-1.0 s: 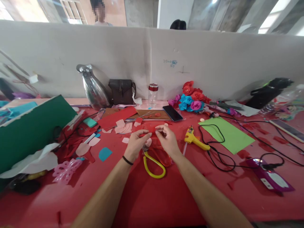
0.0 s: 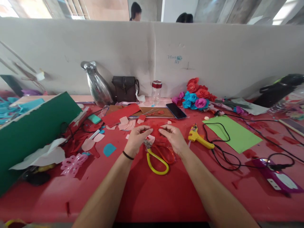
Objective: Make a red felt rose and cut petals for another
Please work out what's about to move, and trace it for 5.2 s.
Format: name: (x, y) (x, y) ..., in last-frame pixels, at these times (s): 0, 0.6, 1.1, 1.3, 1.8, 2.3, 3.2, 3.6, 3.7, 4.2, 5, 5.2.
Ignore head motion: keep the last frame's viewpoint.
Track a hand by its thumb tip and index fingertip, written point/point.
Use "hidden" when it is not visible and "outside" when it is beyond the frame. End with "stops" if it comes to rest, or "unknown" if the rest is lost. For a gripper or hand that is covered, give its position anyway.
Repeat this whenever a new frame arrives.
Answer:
red felt petal: (155, 130) (137, 123) (120, 121) (120, 122) (144, 133) (145, 132) (156, 130) (154, 131) (154, 131) (155, 130) (150, 128) (125, 121)
red felt petal: (158, 130) (163, 126) (148, 127) (147, 128) (159, 126) (164, 126) (160, 127) (160, 128) (160, 128) (172, 121) (159, 130) (152, 127)
left hand: (155, 129)/(152, 131) (132, 123)/(132, 122) (120, 123)/(118, 118) (121, 123)/(120, 119) (144, 136)/(144, 136) (141, 135)/(144, 135) (156, 133)/(153, 132) (153, 131)/(150, 133) (153, 131)/(150, 134) (153, 131)/(152, 133) (147, 126)/(144, 129) (124, 119)/(121, 123)
right hand: (158, 129)/(159, 130) (166, 125)/(166, 124) (152, 128)/(152, 128) (152, 131)/(152, 130) (158, 127)/(159, 124) (164, 128)/(167, 126) (159, 130)/(159, 129) (161, 128)/(160, 128) (159, 129)/(159, 129) (169, 124)/(167, 125) (158, 132)/(162, 130) (154, 128)/(152, 128)

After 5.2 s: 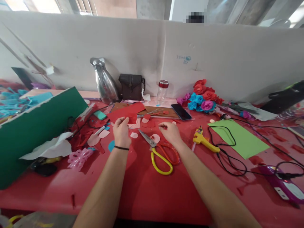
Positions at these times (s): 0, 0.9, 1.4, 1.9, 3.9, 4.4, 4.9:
scissors with yellow and red handles: (156, 151) (156, 151) (156, 151) (156, 151) (166, 152) (174, 152) (172, 156)
red felt petal: (132, 119) (151, 127) (147, 131) (128, 119) (119, 125) (120, 130) (120, 135)
red felt petal: (157, 127) (157, 129) (151, 133) (146, 119) hidden hidden hidden
small pink felt petal: (134, 135) (134, 135) (134, 135) (134, 135) (134, 135) (138, 133) (142, 131)
left hand: (130, 117)/(127, 120) (152, 130)/(150, 130) (146, 133)/(146, 133) (128, 121)/(126, 120) (118, 129)/(122, 125) (135, 137)/(137, 136) (144, 132)/(146, 131)
right hand: (159, 128)/(157, 128) (159, 131)/(160, 125) (156, 134)/(155, 129) (149, 120)/(149, 120) (171, 162)/(171, 148) (175, 166)/(175, 152) (158, 139)/(154, 138)

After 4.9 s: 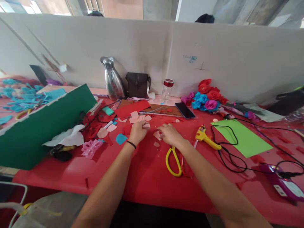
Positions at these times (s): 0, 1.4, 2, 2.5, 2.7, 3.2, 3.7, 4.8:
large pink felt petal: (158, 135) (161, 128) (166, 123) (167, 122) (161, 125) (146, 136) stops
small pink felt petal: (147, 125) (146, 124) (142, 118) (157, 130) (156, 132) (157, 133) (161, 133) (160, 134)
rounded pink felt petal: (103, 133) (103, 133) (103, 133) (103, 133) (103, 133) (103, 133) hidden (138, 139)
left hand: (149, 127)/(150, 126) (148, 124)/(149, 128) (148, 123)/(147, 119) (158, 127)/(157, 127) (159, 127)/(158, 126) (138, 125)/(137, 124) (118, 124)/(117, 125) (138, 130)/(139, 132)
right hand: (161, 134)/(157, 133) (163, 131)/(163, 129) (168, 124)/(168, 128) (168, 123)/(168, 128) (164, 126)/(165, 130) (160, 134)/(158, 131) (165, 133)/(160, 133) (165, 135)/(159, 134)

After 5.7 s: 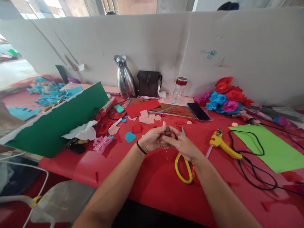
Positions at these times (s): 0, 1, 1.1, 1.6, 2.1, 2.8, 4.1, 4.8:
layered pink felt piece: hidden hidden hidden (166, 122) (173, 128) (168, 126) (166, 126) (165, 129)
left hand: (169, 122)/(177, 135) (148, 119)/(151, 119) (154, 116)/(154, 117) (169, 127)/(168, 123) (140, 119)/(141, 112) (171, 125)/(168, 125) (169, 128)/(165, 126) (167, 129)/(164, 127)
right hand: (163, 135)/(161, 131) (185, 121)/(184, 126) (186, 121)/(184, 126) (174, 127)/(174, 122) (172, 129)/(170, 128) (173, 127)/(173, 127) (184, 122)/(184, 128) (180, 124)/(183, 125)

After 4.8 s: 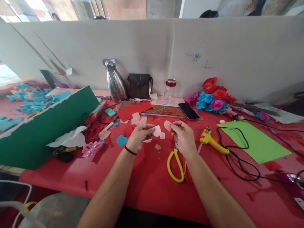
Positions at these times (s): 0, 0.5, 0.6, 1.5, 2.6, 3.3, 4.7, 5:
scissors with yellow and red handles: (177, 152) (177, 152) (177, 152) hidden (164, 138) (162, 138) stops
layered pink felt piece: (156, 130) (160, 127) (160, 127) (151, 123) (151, 122) (149, 122) (147, 120) (147, 120)
left hand: (157, 130)/(155, 129) (163, 128)/(160, 130) (162, 128)/(159, 130) (151, 123)/(148, 125) (151, 120)/(144, 124) (150, 121)/(144, 123) (149, 120)/(143, 122) (149, 120)/(142, 121)
right hand: (170, 125)/(173, 125) (164, 127)/(166, 127) (165, 128)/(167, 127) unknown

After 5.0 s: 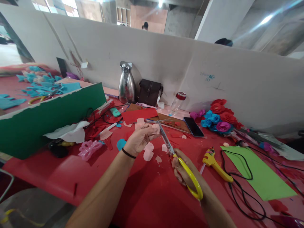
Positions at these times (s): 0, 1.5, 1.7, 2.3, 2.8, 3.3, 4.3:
left hand: (157, 130)/(150, 130) (153, 126)/(152, 125) (155, 126)/(153, 126) (161, 131)/(156, 133) (161, 132)/(157, 133) (160, 131)/(157, 131) (159, 129)/(156, 129)

